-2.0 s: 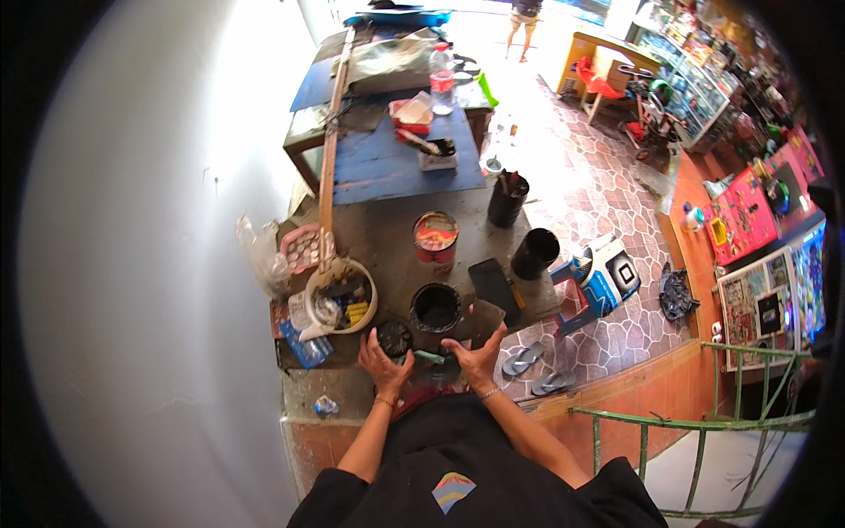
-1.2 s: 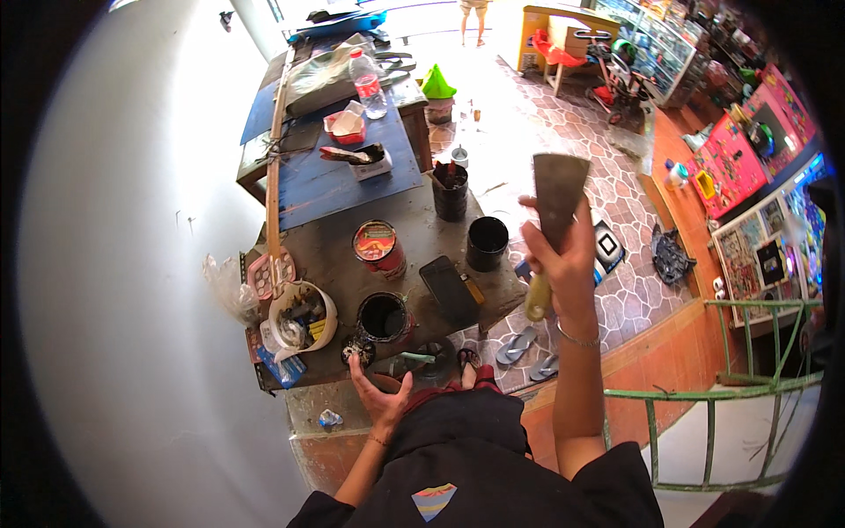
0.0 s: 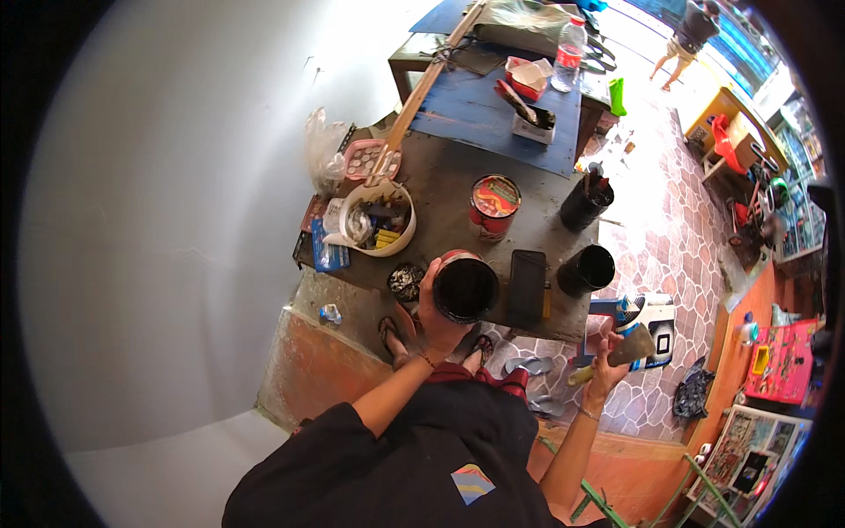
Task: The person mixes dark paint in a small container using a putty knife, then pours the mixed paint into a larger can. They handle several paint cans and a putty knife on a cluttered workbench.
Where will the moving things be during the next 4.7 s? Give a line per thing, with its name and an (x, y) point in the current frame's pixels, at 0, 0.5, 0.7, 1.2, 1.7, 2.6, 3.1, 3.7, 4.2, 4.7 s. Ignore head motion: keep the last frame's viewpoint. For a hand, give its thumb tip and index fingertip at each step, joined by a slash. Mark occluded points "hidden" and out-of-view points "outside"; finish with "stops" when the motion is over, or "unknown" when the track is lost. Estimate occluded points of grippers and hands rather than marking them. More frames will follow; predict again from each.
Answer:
putty knife with yellowish handle: (613, 358) (618, 361) (618, 359) (702, 207) (656, 330) hidden hidden (459, 279) stops
lidless black-stained paint can: (463, 286) (449, 270) (442, 259) (451, 270) (435, 264) (427, 266) (430, 250) (397, 252) (371, 309) (349, 345)
left hand: (484, 298)/(437, 262) (470, 281)/(409, 235) (466, 274)/(413, 227) (472, 285)/(416, 233) (456, 277)/(398, 231) (454, 283)/(397, 230) (461, 281)/(410, 226) (437, 282)/(386, 239) (410, 319)/(343, 285) (392, 361)/(329, 320)
right hand: (602, 338)/(613, 333) (614, 341)/(622, 339) (613, 339)/(620, 337) (696, 187)/(692, 190) (658, 313)/(654, 311) (453, 289)/(460, 260) (453, 284)/(462, 263) (540, 355)/(554, 340) (542, 340)/(550, 324) (544, 391)/(555, 380)

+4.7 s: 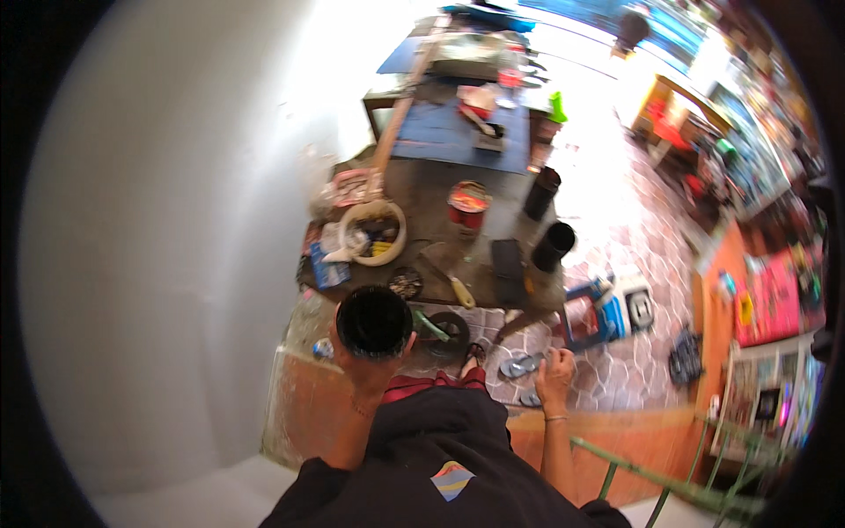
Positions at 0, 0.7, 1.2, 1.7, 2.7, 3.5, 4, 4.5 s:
putty knife with yellowish handle: (449, 276) (449, 276) (449, 276) (449, 276) (510, 272) (555, 238) (540, 256) (505, 229)
lidless black-stained paint can: (374, 323) (454, 409) (541, 414) (461, 410) (440, 281) (436, 263) (442, 251) (442, 251)
left hand: (410, 338)/(354, 305) (468, 424)/(430, 374) (557, 433)/(529, 387) (496, 424)/(431, 397) (461, 293)/(410, 274) (460, 282)/(408, 254) (417, 234)/(403, 202) (468, 236)/(477, 178)
right hand: (543, 365)/(550, 353) (477, 511)/(480, 511) (570, 472)/(574, 470) (530, 378)/(532, 366) (516, 312)/(517, 284) (558, 253)/(553, 252) (539, 256)/(539, 249) (503, 221)/(518, 207)

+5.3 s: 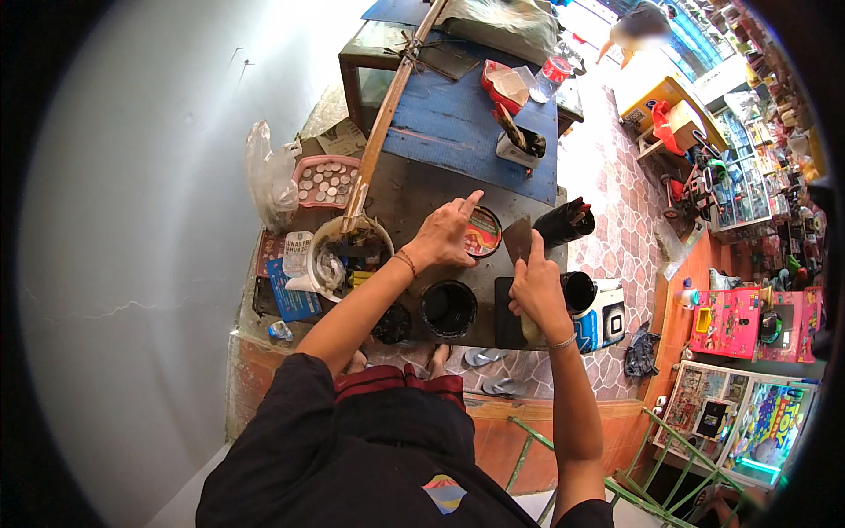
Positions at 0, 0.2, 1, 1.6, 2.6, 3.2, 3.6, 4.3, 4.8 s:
putty knife with yellowish handle: (523, 275) (519, 272) (523, 253) (531, 262) (600, 409) (547, 518) (524, 505) hidden hidden
lidless black-stained paint can: (449, 309) (449, 309) (449, 309) (449, 309) (430, 302) (462, 414) (566, 500) (653, 477) (635, 482)
left hand: (471, 258)/(479, 190) (467, 261)/(475, 188) (475, 258)/(472, 187) (473, 259)/(469, 193) (448, 314)/(381, 296) (466, 410)/(413, 378) (551, 490)/(553, 472) (632, 478)/(651, 463) (614, 482)/(624, 464)
right hand: (517, 264)/(531, 235) (513, 263)/(525, 236) (519, 255)/(522, 222) (517, 252)/(524, 222) (546, 388)/(562, 360) (519, 502)/(542, 494) (503, 497)/(516, 489) (530, 474)/(536, 462) (527, 464)/(532, 452)

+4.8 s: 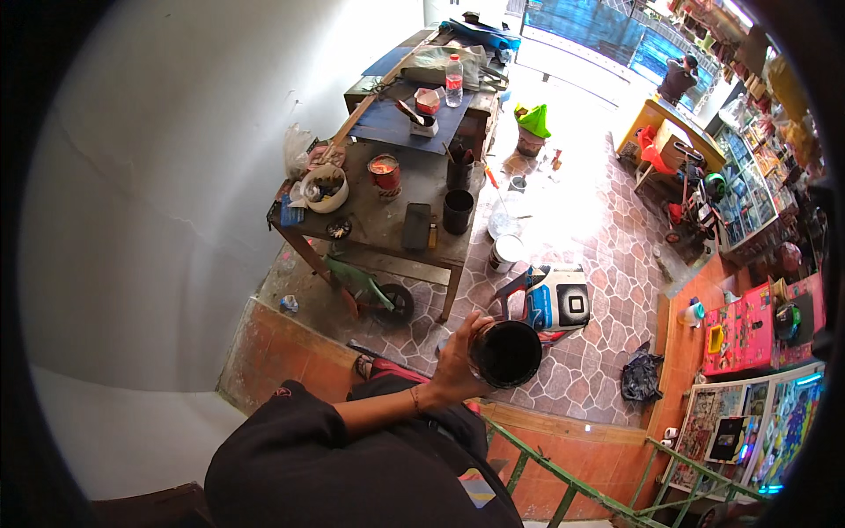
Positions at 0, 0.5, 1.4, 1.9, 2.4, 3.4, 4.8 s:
putty knife with yellowish handle: hidden hidden hidden (445, 302) (412, 192) (426, 184) (416, 190)
lidless black-stained paint can: (504, 352) (431, 301) (374, 215) (368, 207) stops
left hand: (502, 382)/(474, 309) (447, 327)/(397, 270) (392, 240)/(360, 208) (334, 224)/(329, 204) (382, 192)/(382, 155) (398, 194)/(392, 159) (387, 194)/(400, 167)
right hand: (471, 443)/(483, 433) (480, 462)/(492, 456) (425, 464)/(442, 455) (444, 302)/(459, 282) (408, 183)/(421, 170) (416, 182)/(425, 167) (411, 188)/(419, 174)

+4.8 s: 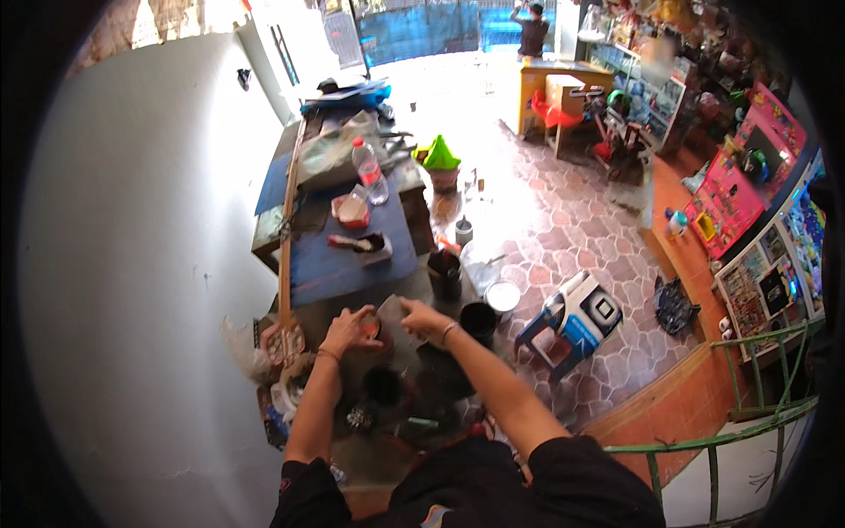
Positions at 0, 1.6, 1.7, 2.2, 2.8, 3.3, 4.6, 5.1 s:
putty knife with yellowish handle: (405, 322) (478, 390) (485, 397) (496, 404) (484, 390) (488, 391) (483, 395) (488, 402)
red-labelled paint can: (371, 334) (371, 334) (371, 334) (371, 334) (367, 335) (363, 334) (311, 413) (325, 411)
round paint can lid with red label: (368, 325) (331, 326) (335, 327) (351, 338) (335, 347) stops
left hand: (380, 349)/(371, 308) (315, 321)/(326, 315) (315, 323)/(326, 317) (328, 327)/(333, 334) (381, 360)/(334, 318) (389, 347)/(337, 310) (354, 413)/(309, 395) (365, 415)/(325, 392)
right hand: (401, 325)/(395, 302) (466, 383)/(466, 352) (474, 394)/(474, 361) (484, 400)/(487, 368) (473, 384)/(474, 354) (478, 386)/(480, 357) (472, 392)/(471, 362) (475, 398)/(476, 368)

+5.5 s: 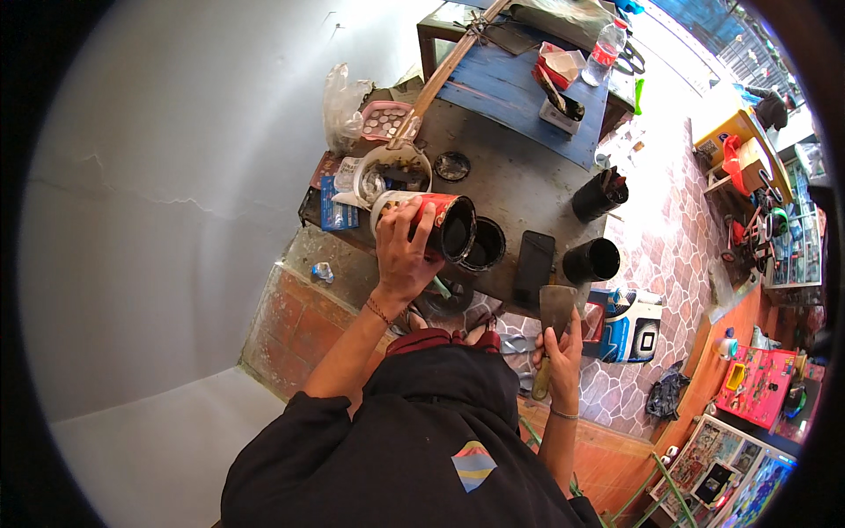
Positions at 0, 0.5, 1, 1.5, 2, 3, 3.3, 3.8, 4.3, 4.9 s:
putty knife with yellowish handle: (551, 339) (553, 337) (551, 338) (550, 338) (548, 338) (548, 337) (548, 337) (546, 336) (543, 328) (541, 323)
left hand: (441, 251)/(434, 203) (442, 259)/(442, 206) (445, 263)/(452, 203) (444, 262)/(453, 202) (443, 262)/(455, 200) (440, 261)/(458, 197) (439, 259)/(457, 197) (438, 260)/(444, 192) (440, 259)/(434, 190) (435, 261)/(432, 191)
right hand: (548, 328)/(566, 301) (551, 326)/(569, 300) (548, 326)/(566, 298) (547, 327)/(566, 299) (546, 327)/(565, 300) (546, 325)/(565, 298) (546, 323)/(564, 297) (543, 323)/(563, 297) (536, 321)/(561, 288) (534, 318)/(563, 277)

